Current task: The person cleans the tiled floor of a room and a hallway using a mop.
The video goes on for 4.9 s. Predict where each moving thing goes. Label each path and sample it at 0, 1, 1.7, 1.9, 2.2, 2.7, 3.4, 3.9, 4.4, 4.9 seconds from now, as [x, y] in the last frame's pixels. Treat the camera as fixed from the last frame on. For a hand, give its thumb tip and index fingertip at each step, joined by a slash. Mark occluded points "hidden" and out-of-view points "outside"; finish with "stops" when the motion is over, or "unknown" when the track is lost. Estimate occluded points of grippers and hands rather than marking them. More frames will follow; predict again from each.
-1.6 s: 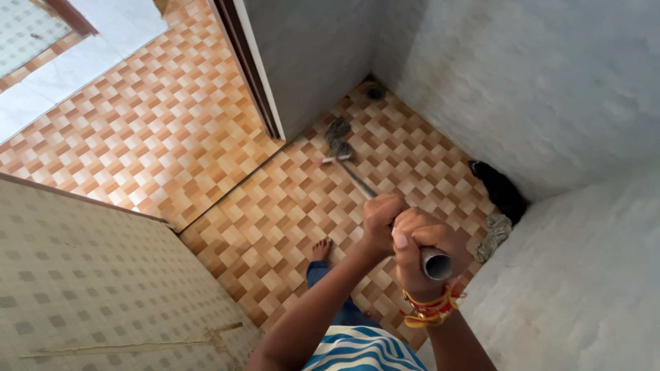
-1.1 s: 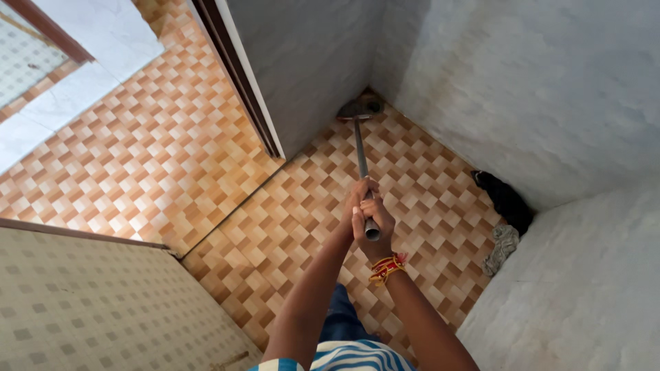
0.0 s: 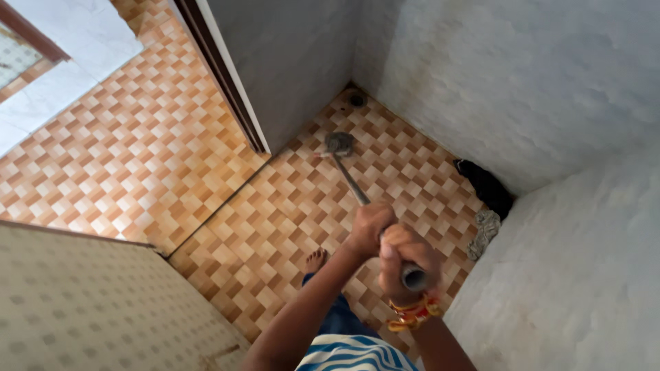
mop with metal handle and grey cloth head: [356, 190] [409, 289] [386, 163] [384, 171] [380, 244] [379, 232] [384, 196] [408, 208] [407, 167] [407, 210]
left hand: [402, 228]/[389, 222] [505, 330]/[479, 311] [402, 199]/[398, 194] [410, 206]/[395, 202] [442, 282]/[423, 273] [435, 290]/[419, 271] [443, 203]/[435, 197] [429, 248]/[420, 241] [405, 194]/[411, 183] [420, 239]/[414, 238]
right hand: [388, 242]/[393, 247] [536, 338]/[530, 354] [381, 204]/[387, 211] [378, 214]/[385, 222] [429, 315]/[437, 331] [440, 303]/[446, 310] [439, 196]/[450, 223] [413, 273]/[423, 287] [394, 208]/[402, 220] [397, 251]/[406, 272]

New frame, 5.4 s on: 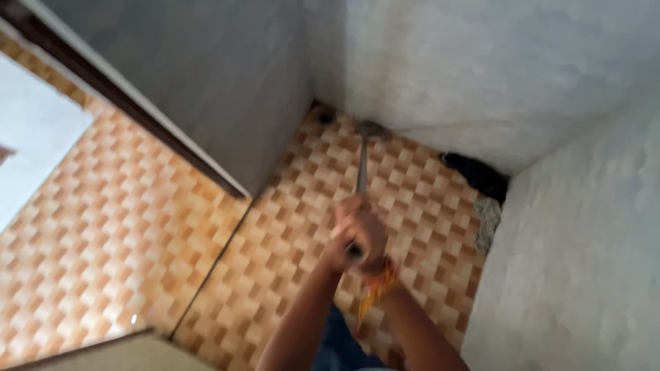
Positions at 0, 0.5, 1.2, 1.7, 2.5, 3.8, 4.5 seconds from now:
mop with metal handle and grey cloth head: [362, 179] [378, 170] [408, 319] [391, 207] [376, 213] [452, 228] [449, 328]
left hand: [371, 226]/[372, 219] [397, 196]/[394, 195] [440, 315]/[432, 318] [412, 238]/[398, 233] [398, 231]/[395, 234] [441, 265]/[437, 258] [509, 370]/[495, 352]
right hand: [341, 238]/[353, 245] [380, 206]/[387, 218] outside [368, 266]/[382, 276] [372, 258]/[384, 270] [426, 275]/[439, 288] outside

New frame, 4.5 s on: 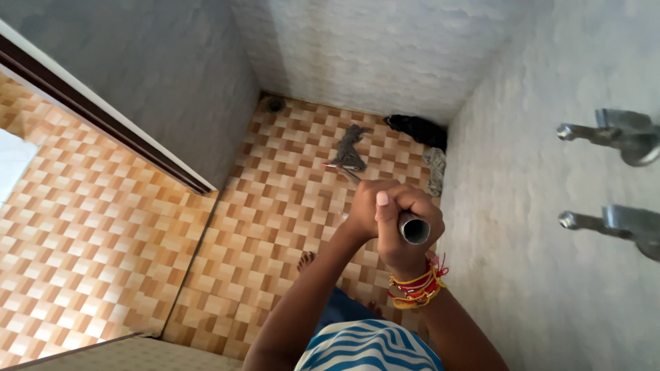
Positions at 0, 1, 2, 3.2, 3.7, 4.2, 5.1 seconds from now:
mop with metal handle and grey cloth head: [353, 177] [312, 104] [258, 126] [206, 130] [216, 230] [190, 246] [182, 238]
left hand: [410, 210]/[400, 202] [346, 155]/[346, 144] [300, 171]/[294, 163] [224, 197]/[234, 179] [224, 310]/[232, 294] [183, 316]/[204, 299] [187, 293]/[193, 279]
right hand: [381, 193]/[390, 210] [313, 126]/[321, 135] [263, 158]/[268, 163] [133, 141]/[125, 158] [109, 267]/[93, 279] [73, 277]/[62, 282] [82, 266]/[73, 276]

